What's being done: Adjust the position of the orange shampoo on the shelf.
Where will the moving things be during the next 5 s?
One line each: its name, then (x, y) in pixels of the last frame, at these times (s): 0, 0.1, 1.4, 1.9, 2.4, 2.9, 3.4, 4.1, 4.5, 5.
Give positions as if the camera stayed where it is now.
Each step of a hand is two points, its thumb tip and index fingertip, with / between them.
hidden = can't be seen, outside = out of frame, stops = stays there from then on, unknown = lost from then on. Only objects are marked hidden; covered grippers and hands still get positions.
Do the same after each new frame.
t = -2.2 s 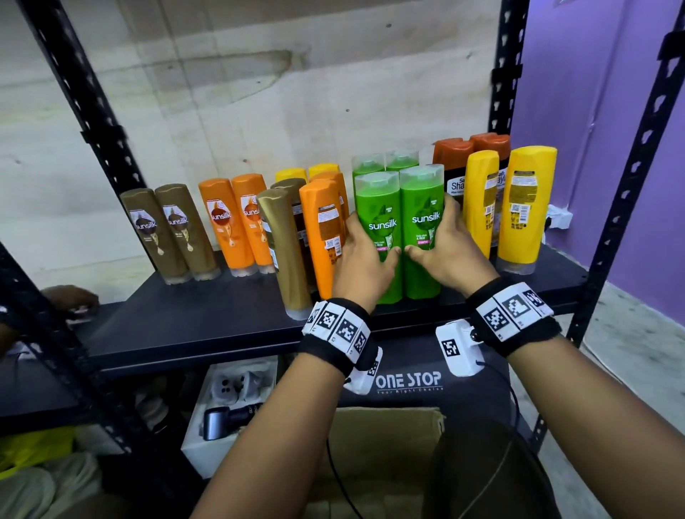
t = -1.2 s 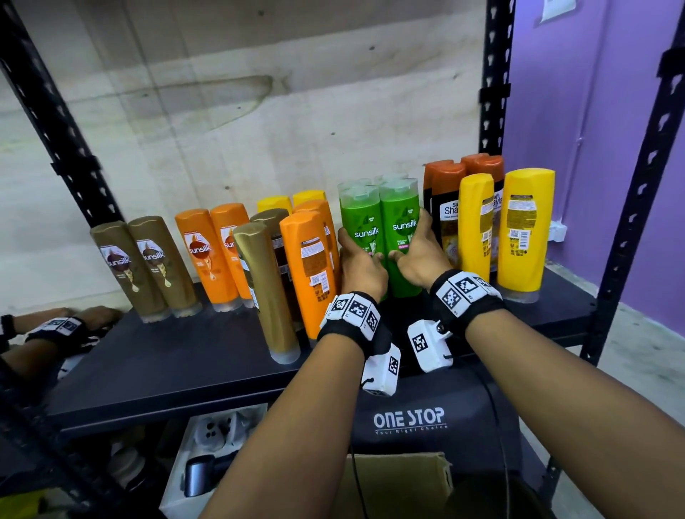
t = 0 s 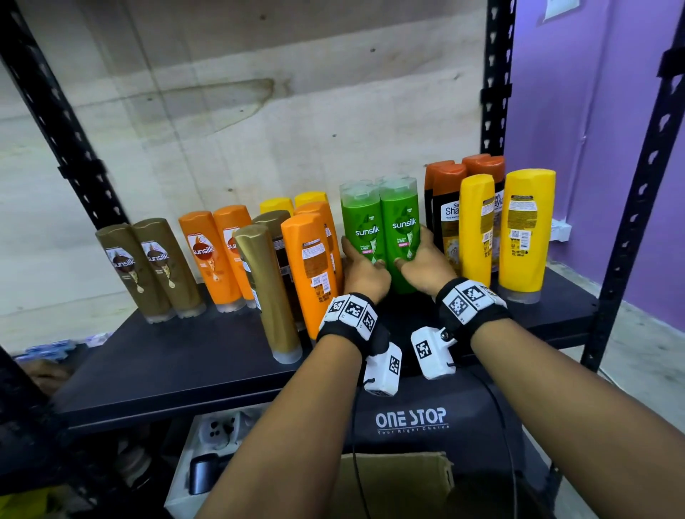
orange shampoo bottle: (312, 274) (312, 274) (312, 274) (308, 274) (318, 278) (323, 282) (302, 298) (267, 307) (300, 300) (366, 288)
orange shampoo bottle: (331, 235) (331, 235) (331, 235) (331, 235) (331, 235) (331, 235) (331, 235) (305, 276) (334, 283) (408, 278)
left hand: (381, 262)/(342, 236) (383, 267)/(341, 246) (351, 303)/(309, 259) (305, 314)/(299, 290) (309, 326)/(298, 304) (328, 310)/(305, 284) (310, 326)/(278, 297) (282, 332)/(252, 305) (314, 322)/(287, 294) (379, 308)/(352, 281)
right hand: (398, 259)/(416, 227) (398, 264)/(413, 238) (360, 295)/(361, 300) (314, 297)/(321, 272) (321, 299)/(331, 273) (337, 302)/(336, 280) (345, 285)/(341, 276) (316, 282)/(338, 259) (342, 286)/(356, 262) (405, 286)/(418, 259)

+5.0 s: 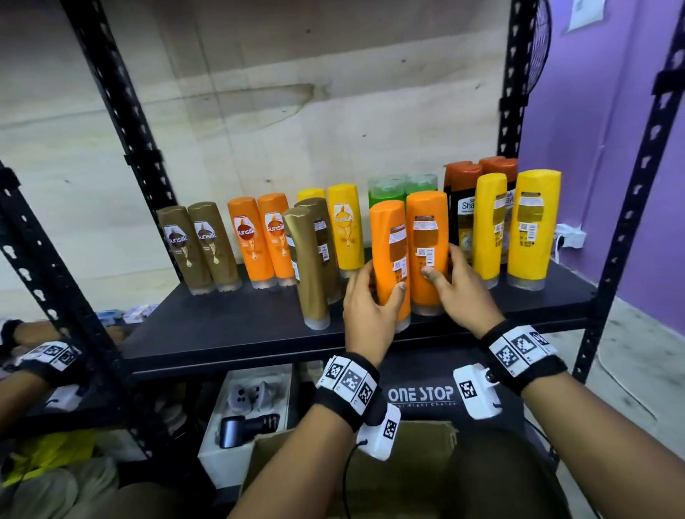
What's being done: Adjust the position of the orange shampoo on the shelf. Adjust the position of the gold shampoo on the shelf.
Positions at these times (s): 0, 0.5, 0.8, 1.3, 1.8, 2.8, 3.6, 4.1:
orange shampoo bottle: (391, 263) (396, 251) (397, 244) (395, 241) (390, 226) stops
orange shampoo bottle: (428, 253) (435, 244) (432, 239) (430, 237) (430, 186) stops
gold shampoo bottle: (307, 268) (307, 268) (307, 268) (307, 268) (307, 268) (287, 267) (283, 270) (344, 261)
gold shampoo bottle: (324, 250) (324, 250) (324, 250) (324, 250) (324, 250) (324, 250) (331, 257) (386, 248)
left hand: (402, 280)/(378, 258) (405, 267)/(386, 248) (404, 257)/(386, 243) (402, 263)/(385, 245) (368, 272)/(367, 278) (310, 281)/(278, 259) (306, 285)/(274, 262) (363, 275)/(326, 250)
right hand: (423, 266)/(435, 244) (428, 261)/(442, 239) (426, 253)/(440, 236) (427, 258)/(443, 241) (413, 267)/(416, 272) (328, 265)/(341, 244) (327, 268)/(340, 246) (385, 256)/(395, 236)

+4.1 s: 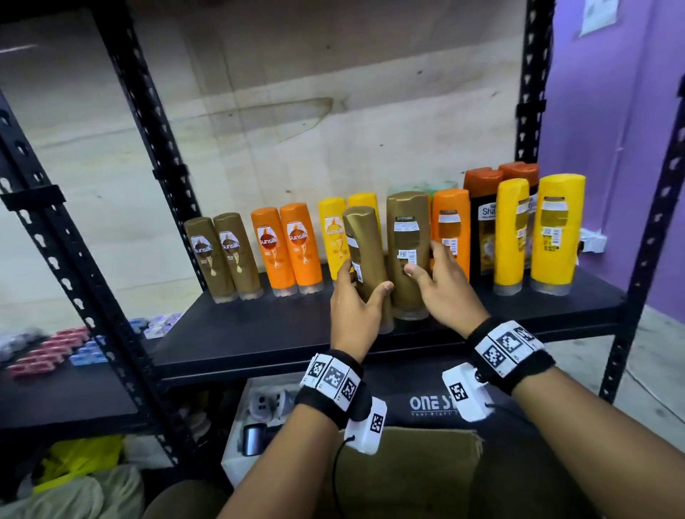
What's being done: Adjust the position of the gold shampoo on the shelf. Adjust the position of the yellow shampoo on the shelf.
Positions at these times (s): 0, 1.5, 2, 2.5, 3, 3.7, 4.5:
gold shampoo bottle: (369, 268) (428, 261) stops
gold shampoo bottle: (409, 255) (463, 256) stops
yellow Sunsilk shampoo bottle: (511, 237) (511, 237) (511, 237) (511, 225) (505, 232) (522, 238) (425, 250)
yellow Sunsilk shampoo bottle: (557, 233) (557, 233) (557, 233) (556, 232) (553, 233) (588, 224) (490, 235)
left hand: (387, 281)/(349, 257) (440, 286)/(417, 268) (510, 270)/(504, 278) (537, 236)/(517, 214) (532, 223)/(492, 200) (547, 216)/(530, 219) (439, 224)/(423, 218)
right hand: (409, 263)/(417, 243) (462, 273)/(476, 248) (530, 263)/(530, 267) (571, 244)/(585, 223) (548, 225)/(574, 207) (590, 208)/(604, 200) (494, 215)/(503, 206)

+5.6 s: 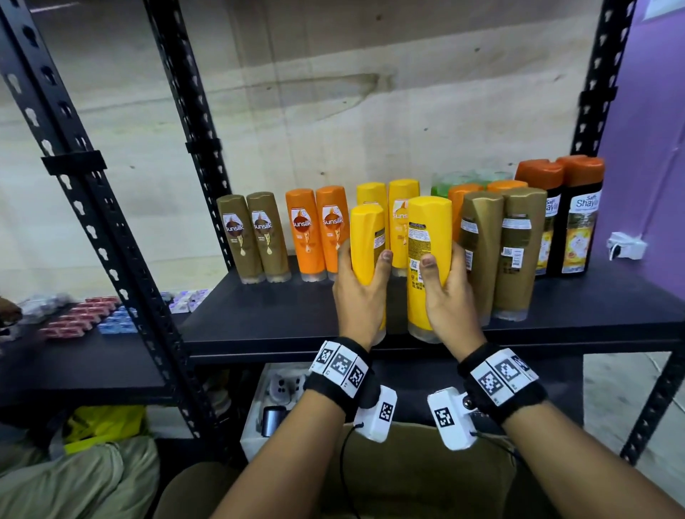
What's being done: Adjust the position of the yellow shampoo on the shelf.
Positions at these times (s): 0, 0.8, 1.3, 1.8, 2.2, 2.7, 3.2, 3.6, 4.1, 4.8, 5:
yellow Sunsilk shampoo bottle: (368, 271) (369, 260) (372, 260) (372, 261) (375, 261) (374, 261) (374, 261) (373, 254) (375, 240) stops
yellow Sunsilk shampoo bottle: (429, 269) (416, 259) (413, 260) (414, 260) (414, 259) (415, 258) (415, 259) (411, 251) (409, 237) stops
left hand: (382, 250)/(361, 233) (384, 257)/(368, 251) (350, 257)/(366, 257) (355, 256)/(360, 251) (384, 260)/(372, 251) (392, 268)/(371, 260) (390, 270)/(363, 252) (387, 262)/(357, 236) (387, 247)/(360, 229) (386, 245)/(359, 227) (384, 251)/(361, 231)
right hand: (429, 254)/(434, 235) (435, 258)/(418, 245) (412, 264)/(409, 256) (405, 272)/(419, 263) (416, 265)/(414, 259) (416, 267)/(421, 257) (403, 276)/(442, 235) (399, 269)/(434, 228) (399, 255)/(429, 220) stops

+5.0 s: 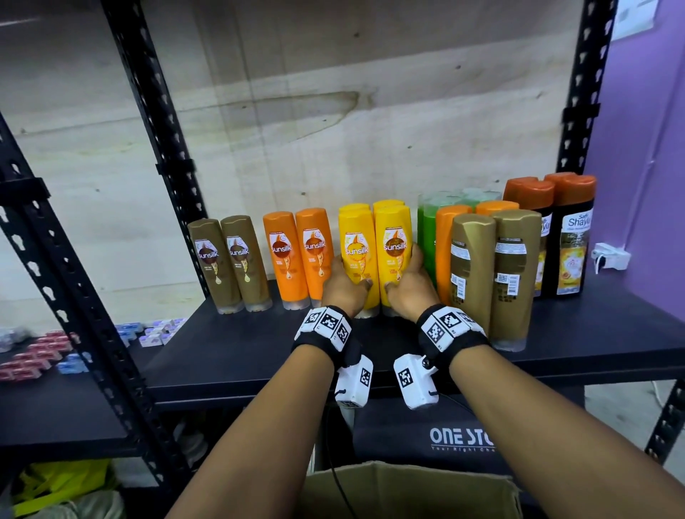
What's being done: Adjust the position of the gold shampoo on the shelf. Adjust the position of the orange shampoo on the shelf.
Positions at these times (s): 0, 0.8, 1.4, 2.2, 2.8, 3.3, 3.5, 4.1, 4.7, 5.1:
gold shampoo bottle: (472, 277) (472, 277) (478, 288) (473, 285) (404, 290) (370, 295) (367, 290) (362, 275) stops
gold shampoo bottle: (514, 279) (514, 279) (518, 282) (513, 279) (453, 287) (411, 292) (407, 287) (400, 273) stops
yellow Sunsilk shampoo bottle: (360, 261) (354, 220) stops
yellow Sunsilk shampoo bottle: (394, 258) (392, 209) stops
left hand: (369, 277)/(345, 255) (398, 301)/(391, 306) (479, 305)/(445, 277) (490, 315)/(446, 276) (425, 317)/(381, 282) (389, 322)/(351, 286) (386, 319)/(350, 284) (379, 304)/(342, 276) (378, 323)/(357, 315) (408, 324)/(403, 330)
right hand: (386, 282)/(416, 243) (435, 304)/(434, 313) (536, 299)/(539, 294) (509, 305)/(527, 281) (452, 307)/(469, 281) (411, 314)/(428, 288) (406, 310)/(421, 282) (399, 296)/(418, 276) (407, 317)/(422, 295) (450, 319)/(447, 323)

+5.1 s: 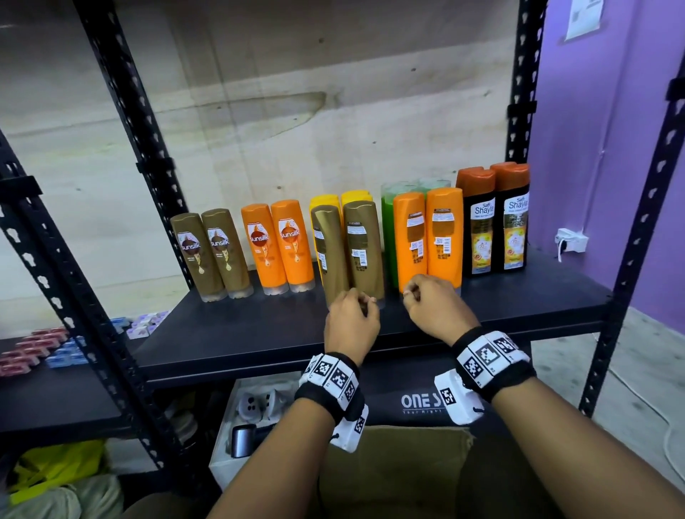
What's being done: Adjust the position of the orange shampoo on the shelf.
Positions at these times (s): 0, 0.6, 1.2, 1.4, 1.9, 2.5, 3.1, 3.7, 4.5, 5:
orange shampoo bottle: (411, 244) (412, 244) (413, 245) (415, 247) (414, 258) (412, 261) (409, 265) (362, 266) (245, 291) (243, 285)
orange shampoo bottle: (445, 240) (446, 241) (448, 242) (451, 244) (460, 253) (462, 255) (465, 257) (429, 258) (292, 277) (283, 278)
left hand: (372, 297)/(368, 303) (426, 280)/(401, 257) (421, 283)/(400, 267) (422, 286)/(402, 270) (422, 299)/(400, 278) (429, 267)/(401, 253) (424, 251)/(409, 239) (376, 247)/(362, 238) (260, 271)/(241, 261) (258, 272)/(237, 263)
right hand: (407, 291)/(406, 295) (451, 278)/(467, 257) (444, 277)/(460, 265) (446, 280)/(463, 266) (454, 290)/(473, 273) (451, 264)/(477, 238) (449, 248)/(467, 233) (416, 245)/(433, 235) (285, 265)/(303, 244) (270, 272)/(296, 251)

